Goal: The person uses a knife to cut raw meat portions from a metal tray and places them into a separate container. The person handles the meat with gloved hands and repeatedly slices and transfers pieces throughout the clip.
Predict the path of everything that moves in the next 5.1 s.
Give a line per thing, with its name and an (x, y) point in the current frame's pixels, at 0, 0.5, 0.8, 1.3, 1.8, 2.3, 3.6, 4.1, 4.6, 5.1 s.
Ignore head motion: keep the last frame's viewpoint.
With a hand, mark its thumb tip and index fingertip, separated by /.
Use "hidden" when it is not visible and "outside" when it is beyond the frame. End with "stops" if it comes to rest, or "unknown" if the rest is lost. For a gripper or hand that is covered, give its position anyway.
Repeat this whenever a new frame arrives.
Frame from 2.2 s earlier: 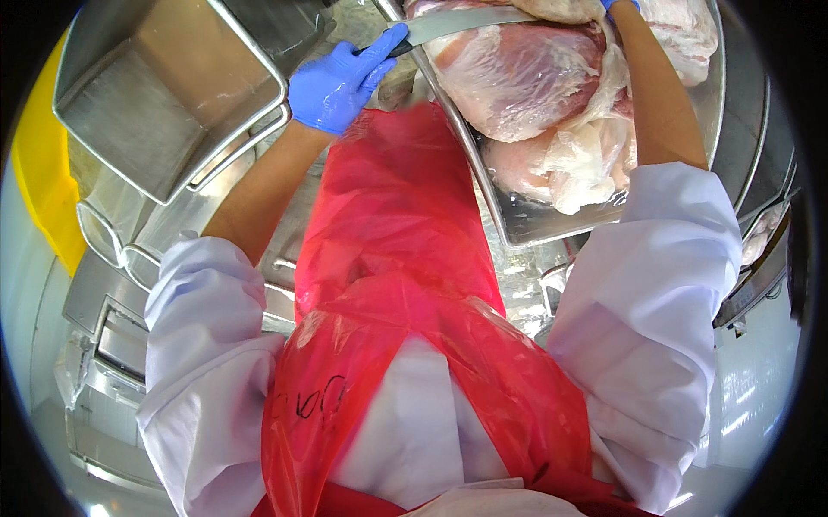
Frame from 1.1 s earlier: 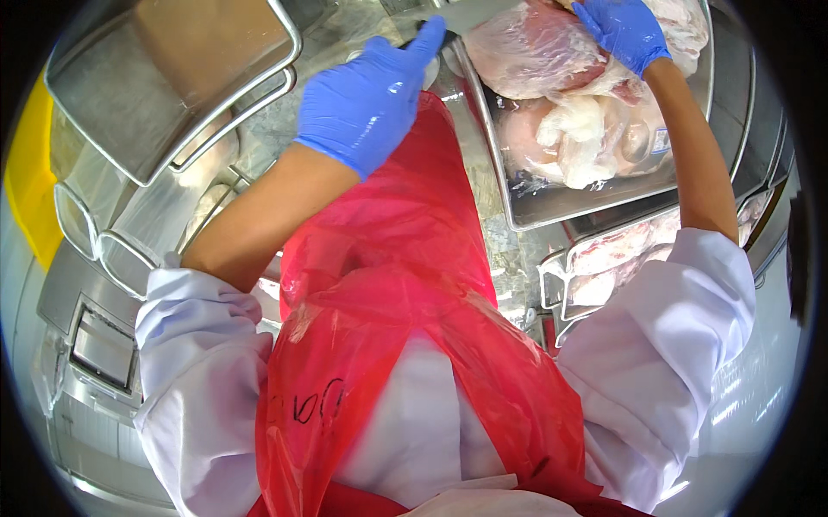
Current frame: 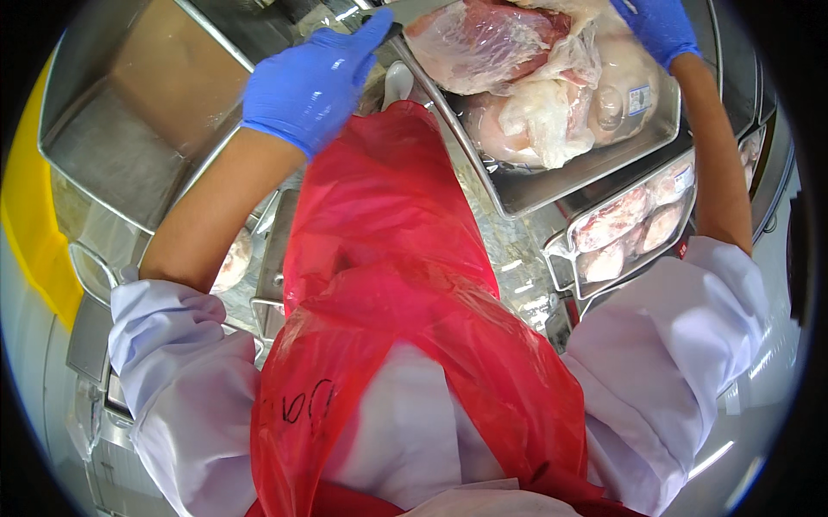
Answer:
large knife with black handle: (402, 13) (403, 36) (400, 37) (394, 34) (383, 16) (387, 28) (354, 57) (338, 51) (377, 35) (405, 26)
large raw meat cut with fat: (507, 39) (501, 27) (496, 28) (496, 34) (498, 28) (492, 27) (489, 37) (490, 28) stops
left hand: (362, 59)/(392, 15) (376, 97)/(386, 55) (367, 102)/(383, 61) (355, 87)/(376, 54) (350, 68)/(367, 22) (353, 87)/(367, 50) (334, 122)/(332, 79) (329, 61)/(343, 21) (385, 15)/(377, 11) (378, 77)/(389, 42)
right hand: outside outside outside outside outside outside outside outside outside (553, 7)/outside

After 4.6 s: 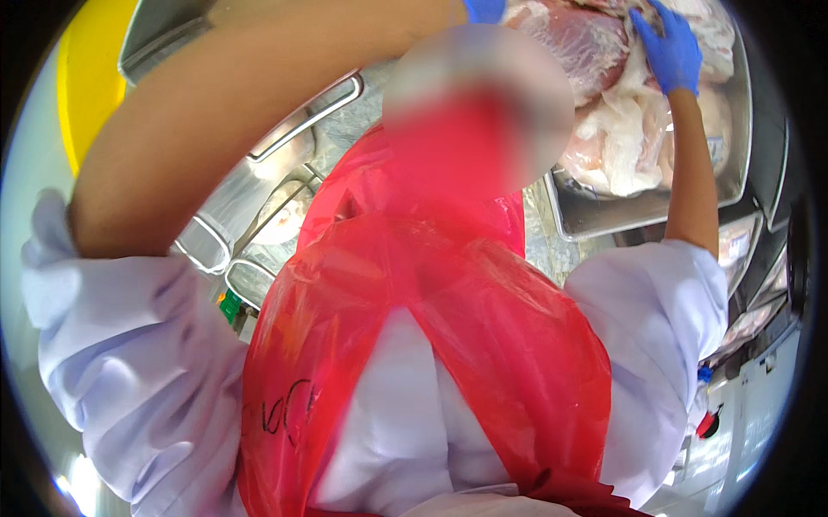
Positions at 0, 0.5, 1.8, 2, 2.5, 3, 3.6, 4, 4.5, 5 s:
large knife with black handle: (479, 27) (505, 27) hidden hidden hidden (451, 24) (469, 12) (482, 5) outside (484, 9)
large raw meat cut with fat: (582, 41) (584, 45) (569, 51) (568, 54) (565, 59) (573, 57) (571, 50) (572, 54) (581, 39) (581, 44)
left hand: (490, 7)/(483, 4) (472, 68)/(488, 38) outside outside (425, 14)/outside (430, 38)/(428, 10) (431, 19)/outside (463, 6)/outside (459, 25)/outside (453, 40)/(468, 11)
right hand: (638, 17)/(650, 6) (640, 41)/(662, 35) (647, 24)/(655, 27) (649, 24)/(658, 26) (601, 11)/outside (606, 25)/(606, 19) outside/(608, 6) (635, 21)/(649, 21) (635, 31)/(661, 26) (648, 31)/(668, 24)

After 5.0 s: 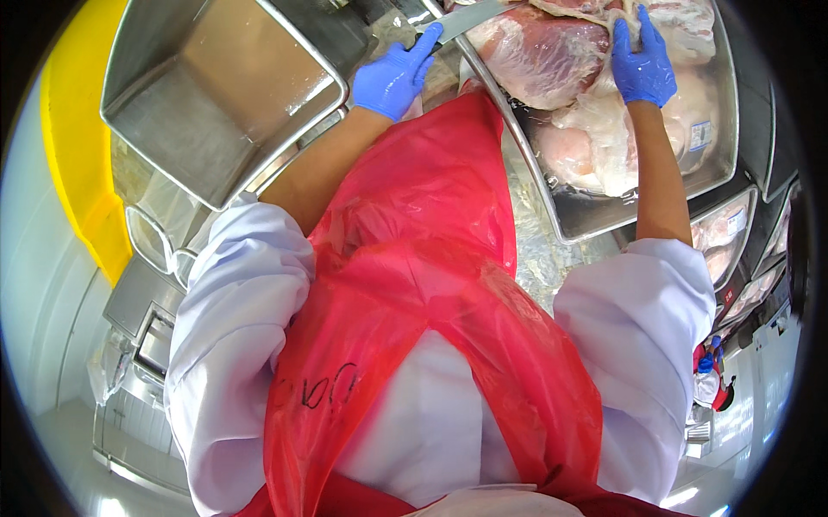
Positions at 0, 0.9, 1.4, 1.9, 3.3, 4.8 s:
large knife with black handle: (453, 23) (453, 21) (454, 20) (435, 15) hidden (414, 48)
large raw meat cut with fat: (556, 45) (562, 52) (556, 50) (554, 57) (539, 62) (553, 62)
left hand: (427, 62)/(436, 29) (428, 35)/outside (412, 68)/(442, 40) (394, 52)/(428, 29) outside (388, 74)/(405, 35)
right hand: (623, 21)/(643, 9) (634, 13)/(644, 14) (629, 24)/(641, 27) (636, 24)/(648, 27) (580, 33)/(588, 46) (598, 50)/(600, 40)

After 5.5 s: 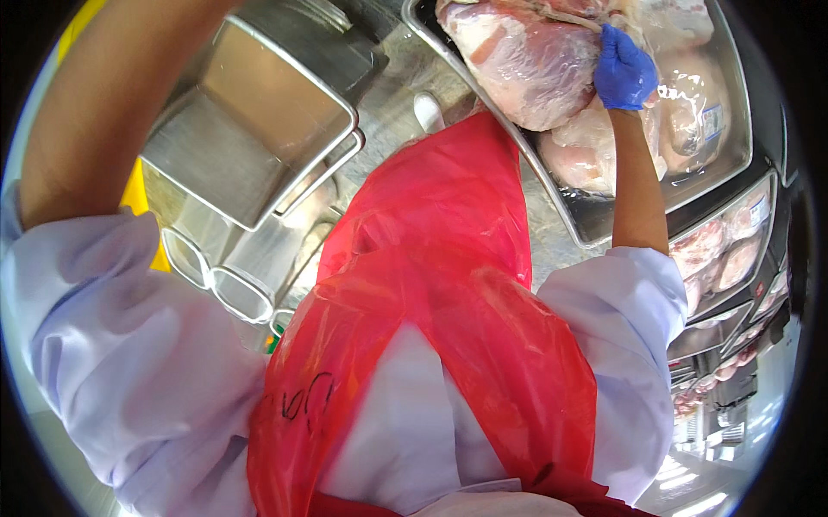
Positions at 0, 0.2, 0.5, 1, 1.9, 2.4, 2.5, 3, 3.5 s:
large knife with black handle: hidden hidden hidden (416, 43) (454, 46) hidden hidden hidden (477, 9)
left hand: outside outside outside (401, 57)/(420, 24) (428, 94)/(445, 59) outside outside outside (432, 32)/outside
right hand: (604, 27)/(603, 25) (608, 20)/(606, 26) (619, 4)/(613, 8) (619, 4)/(612, 9) outside/(608, 20) outside/(632, 15) outside/(635, 14) outside/(622, 1) (628, 7)/(621, 23)

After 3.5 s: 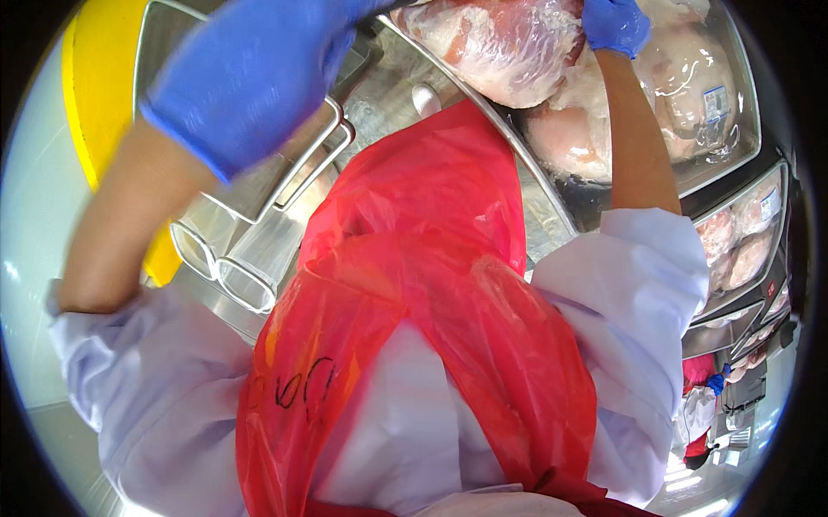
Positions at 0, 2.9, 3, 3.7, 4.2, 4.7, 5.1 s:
large knife with black handle: (395, 5) hidden hidden hidden (315, 193) (448, 134) (432, 147)
large raw meat cut with fat: (511, 43) (509, 37) (511, 39) (529, 41) (538, 38) (561, 18) (557, 22)

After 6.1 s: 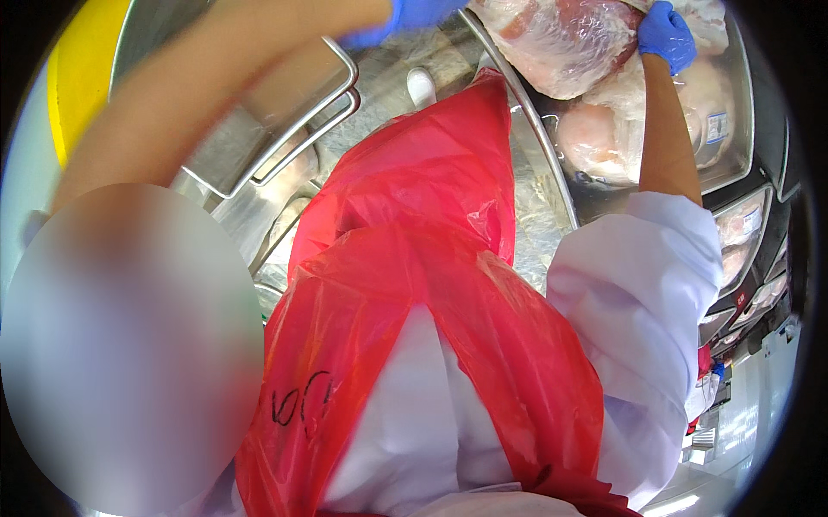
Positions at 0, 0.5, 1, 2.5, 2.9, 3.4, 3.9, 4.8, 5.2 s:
large knife with black handle: (488, 33) (474, 16) (472, 18) (508, 38) (469, 32) (454, 37) (413, 40) outside hidden
large raw meat cut with fat: (569, 39) (581, 48) (578, 51) (581, 51) (563, 49) (612, 40) (598, 42) (562, 32) (554, 33)
left hand: outside (454, 49)/(466, 11) (455, 57)/(465, 28) (494, 75)/(474, 80) (451, 73)/(431, 75) (437, 86)/(421, 89) (397, 88)/(377, 78) (378, 17)/outside outside
right hand: (673, 13)/(666, 24) (677, 4)/(672, 18) (674, 1)/(669, 15) (626, 39)/(631, 50) (598, 18)/(617, 24) (551, 10)/(548, 8) (482, 25)/(481, 18) (645, 24)/(655, 30) (640, 22)/(647, 30)

